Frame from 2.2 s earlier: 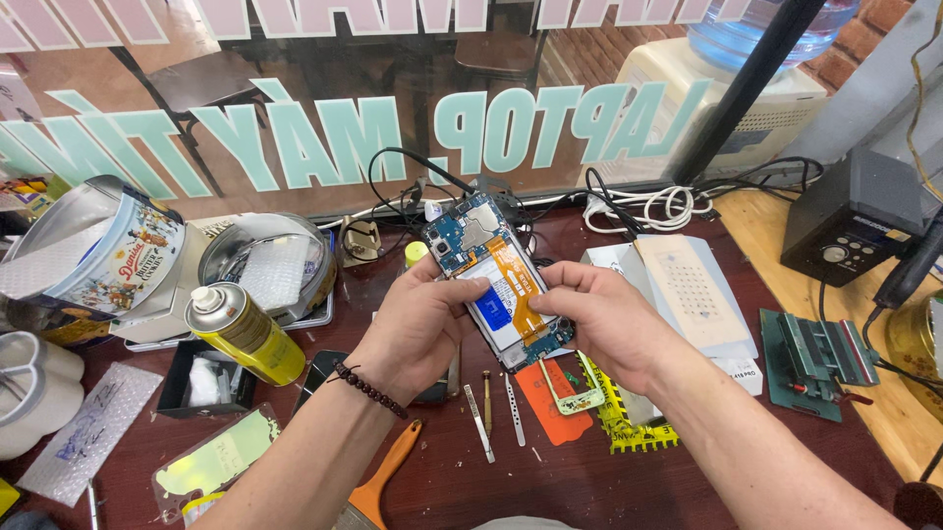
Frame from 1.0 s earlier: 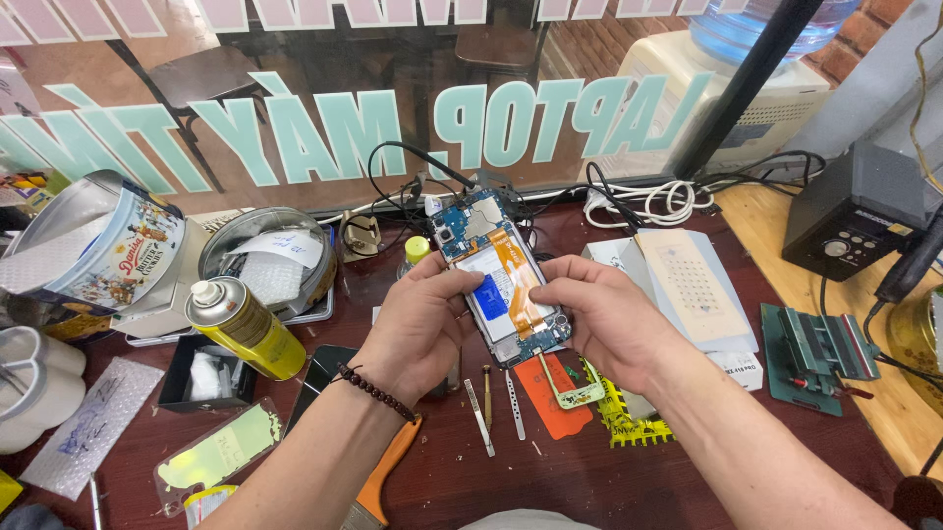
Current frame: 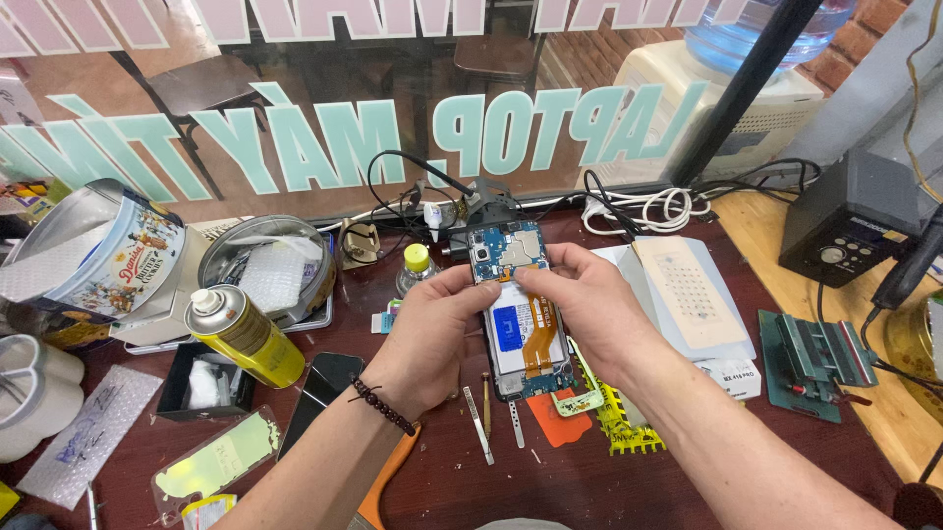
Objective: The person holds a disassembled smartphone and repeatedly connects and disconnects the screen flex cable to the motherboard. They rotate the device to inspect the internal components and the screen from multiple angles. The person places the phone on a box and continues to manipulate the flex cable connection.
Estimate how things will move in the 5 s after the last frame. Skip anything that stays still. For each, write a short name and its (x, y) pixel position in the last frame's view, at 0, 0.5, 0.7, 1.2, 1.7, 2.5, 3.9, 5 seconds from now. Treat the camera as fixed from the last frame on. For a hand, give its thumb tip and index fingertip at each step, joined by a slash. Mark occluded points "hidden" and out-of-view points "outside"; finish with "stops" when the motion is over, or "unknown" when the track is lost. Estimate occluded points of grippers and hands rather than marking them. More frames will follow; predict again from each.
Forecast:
disassembled smartphone: (520, 311) (523, 313) (522, 309) (520, 312) (540, 332) (704, 296) (631, 293) (628, 300)
left hand: (492, 283)/(506, 281) (499, 286)/(513, 283) (497, 284)/(512, 278) (483, 290)/(495, 297) (504, 309)/(516, 311) (493, 343)/(492, 343) (609, 262)/(615, 263) (608, 265)/(614, 266)
right hand: (521, 273)/(520, 259) (523, 271)/(521, 273) (530, 271)/(513, 280) (531, 277)/(514, 289) (553, 307)/(541, 295) (723, 275)/(705, 265) (645, 268)/(627, 262) (647, 258)/(627, 269)

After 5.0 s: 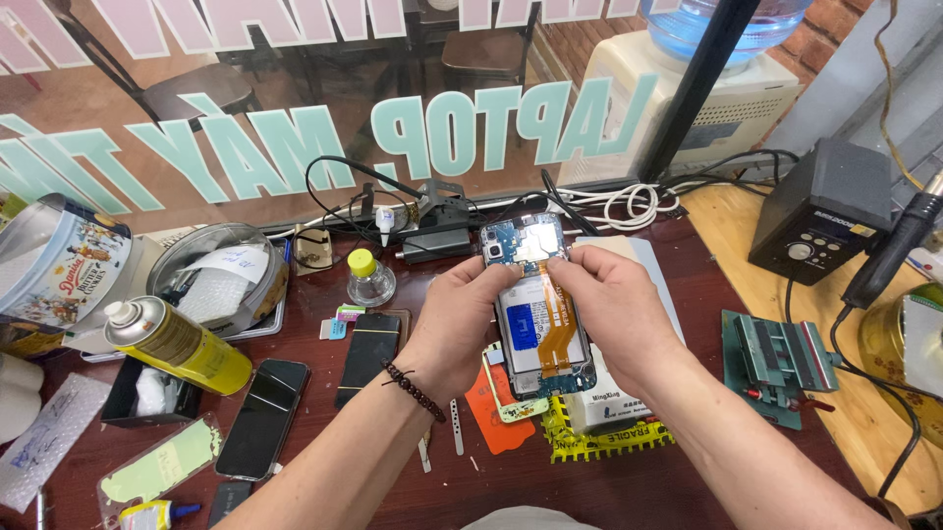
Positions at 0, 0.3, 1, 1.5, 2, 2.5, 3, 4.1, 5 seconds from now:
disassembled smartphone: (536, 306) (541, 307) (538, 307) (534, 312) (528, 313) (531, 320) (526, 323) (536, 301) (514, 258)
left hand: (514, 270)/(523, 271) (520, 272)/(534, 273) (514, 274)/(527, 274) (526, 281)/(528, 277) (528, 276)/(527, 275) (531, 279)/(532, 278) (532, 286)/(530, 285) (513, 284)/(529, 266) (488, 230)/(525, 255)
right hand: (553, 262)/(537, 273) (558, 265)/(540, 273) (554, 265)/(538, 278) (548, 272)/(536, 279) (543, 277)/(531, 286) (542, 274)/(530, 266) (541, 284)/(528, 263) (558, 260)/(547, 246) (515, 261)/(491, 274)

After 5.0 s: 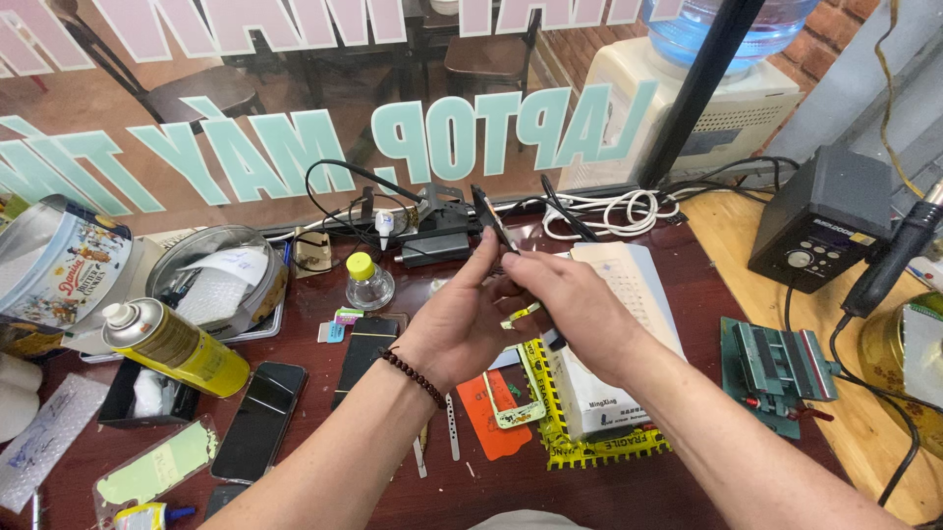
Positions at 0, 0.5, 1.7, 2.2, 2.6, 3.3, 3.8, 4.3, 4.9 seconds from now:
disassembled smartphone: (513, 262) (512, 272) (517, 289) (515, 286) (512, 287) (515, 286) stops
left hand: (487, 234)/(524, 259) (486, 245)/(508, 240) (496, 261)/(519, 261) (494, 260)/(517, 259) (491, 257)/(515, 260) (492, 258)/(517, 263) (497, 261)/(523, 268) stops
right hand: (514, 265)/(490, 278) (545, 229)/(530, 220) (545, 267)/(533, 244) (550, 258)/(535, 239) (548, 254)/(535, 234) (549, 252)/(535, 232) (550, 258)/(540, 239) (544, 254)/(533, 243) (553, 254)/(543, 241)

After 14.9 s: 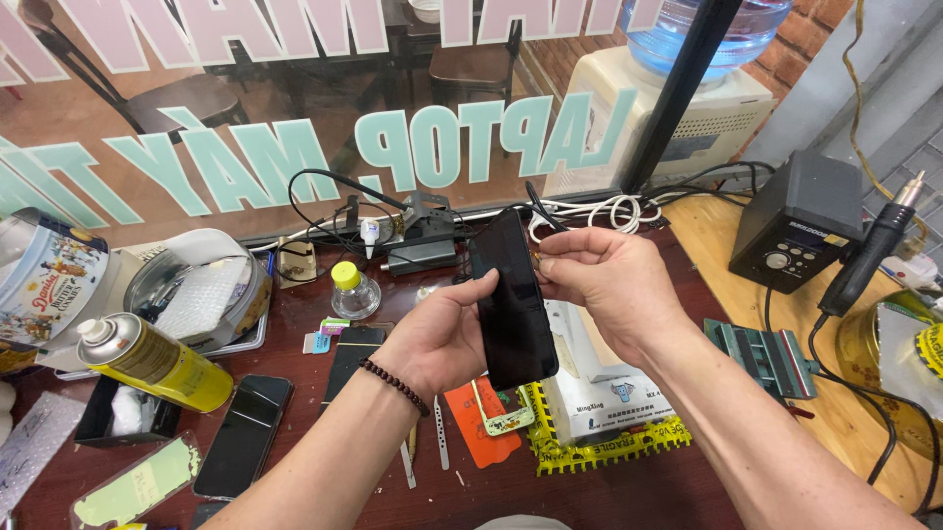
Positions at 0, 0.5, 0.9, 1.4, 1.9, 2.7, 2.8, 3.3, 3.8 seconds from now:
disassembled smartphone: (511, 300) (510, 301) (512, 301) (503, 300) (481, 302) (500, 286) (501, 287) (546, 308) (587, 316)
left hand: (491, 270)/(517, 281) (489, 271)/(516, 281) (490, 272)/(516, 285) (486, 276)/(510, 287) (472, 246)/(532, 274) (484, 291)/(505, 279) (487, 292)/(506, 280) (519, 317)/(529, 310) (555, 321)/(561, 315)
right hand: (545, 260)/(540, 247) (543, 261)/(538, 247) (545, 262)/(540, 247) (546, 255)/(537, 244) (548, 256)/(546, 236) (552, 276)/(534, 273) (542, 283)/(523, 287) (577, 294)/(559, 295) (616, 305)/(601, 309)

